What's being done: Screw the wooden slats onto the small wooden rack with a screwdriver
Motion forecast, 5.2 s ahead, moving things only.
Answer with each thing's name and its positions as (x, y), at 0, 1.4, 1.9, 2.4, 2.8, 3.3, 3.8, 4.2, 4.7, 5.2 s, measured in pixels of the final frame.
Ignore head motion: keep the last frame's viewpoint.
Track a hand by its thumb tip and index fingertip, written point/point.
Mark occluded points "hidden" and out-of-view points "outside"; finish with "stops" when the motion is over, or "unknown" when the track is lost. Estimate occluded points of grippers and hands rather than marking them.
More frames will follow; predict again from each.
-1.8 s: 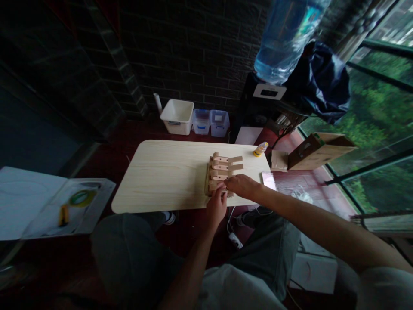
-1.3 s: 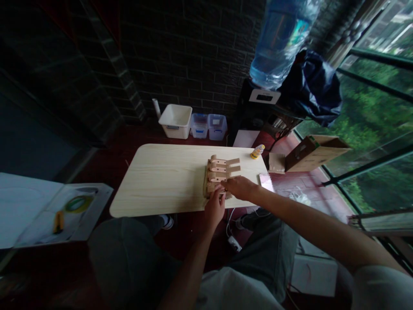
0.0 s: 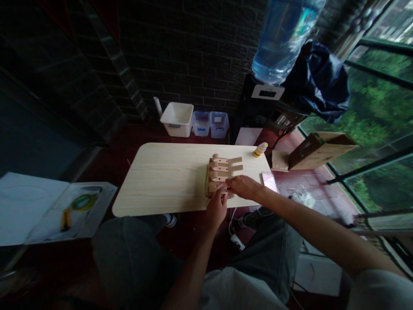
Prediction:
left hand: (226, 196)/(227, 188) (227, 196)/(227, 189) (227, 196)/(227, 189) (227, 196)/(227, 189) (227, 196)/(227, 189) (226, 196)/(227, 189) (226, 196)/(227, 190) (226, 196)/(227, 188) (213, 201)/(209, 196) (218, 193)/(214, 186)

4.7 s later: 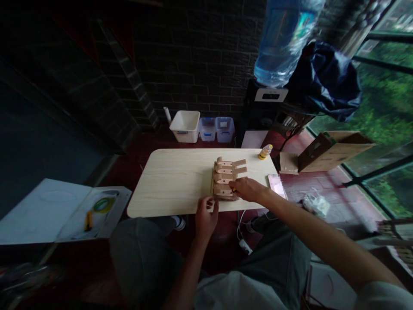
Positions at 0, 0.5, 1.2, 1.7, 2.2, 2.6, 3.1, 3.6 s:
yellow and black screwdriver: (233, 190) (233, 188) (235, 189) (226, 188) (225, 189) hidden hidden hidden
left hand: (216, 202)/(213, 197) (222, 195)/(219, 188) stops
right hand: (236, 191)/(232, 188) (234, 192)/(233, 188) (234, 193)/(234, 189) (226, 192)/(226, 188) (227, 190)/(224, 189) (225, 187)/(222, 188) (223, 190)/(219, 189) (222, 191)/(222, 186)

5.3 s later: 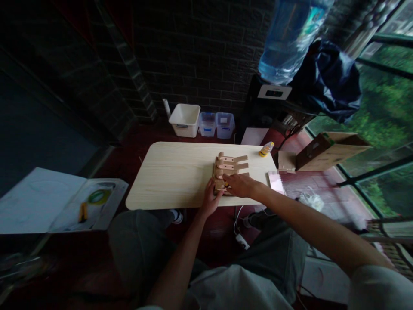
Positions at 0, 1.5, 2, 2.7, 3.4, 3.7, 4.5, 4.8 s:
yellow and black screwdriver: (228, 187) (225, 184) (225, 187) (226, 186) (229, 182) (247, 165) (229, 172) (227, 172)
left hand: (221, 191)/(219, 183) (221, 192)/(218, 183) (221, 193)/(218, 183) (221, 193)/(218, 183) (222, 192)/(217, 182) (218, 184)/(217, 176) (214, 172)/(210, 165) (214, 173)/(210, 165)
right hand: (227, 189)/(225, 180) (227, 187)/(222, 178) (226, 189)/(219, 176) (228, 189)/(222, 179) (231, 186)/(227, 173) (247, 171)/(245, 158) (232, 174)/(226, 168) (228, 175)/(223, 169)

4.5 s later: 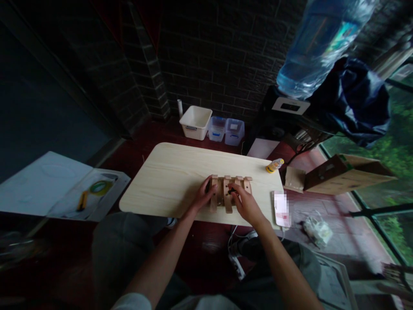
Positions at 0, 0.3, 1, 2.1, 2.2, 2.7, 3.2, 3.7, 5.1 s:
right hand: (235, 195)/(228, 186) (230, 195)/(225, 186) (231, 197)/(227, 186) (233, 186)/(233, 174) (232, 187)/(231, 174) (231, 187)/(229, 175) (231, 187)/(231, 174) (230, 189)/(225, 178) (228, 190)/(227, 179)

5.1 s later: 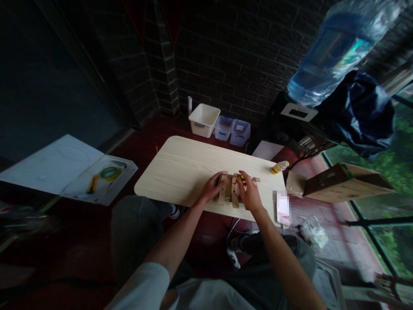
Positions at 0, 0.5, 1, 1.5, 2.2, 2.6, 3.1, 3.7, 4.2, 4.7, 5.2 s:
yellow and black screwdriver: (242, 177) (242, 177) (258, 179) (255, 181) (254, 180) (256, 179) (256, 180) (253, 179) (255, 179) (255, 181) (265, 181)
right hand: (240, 182)/(239, 172) (239, 181)/(241, 171) (255, 183)/(261, 172) (255, 186)/(256, 175) (255, 185)/(252, 175) (254, 184)/(252, 176) (254, 185)/(253, 177) (253, 185)/(253, 174) (253, 184)/(254, 175) (254, 185)/(254, 177) (261, 187)/(267, 177)

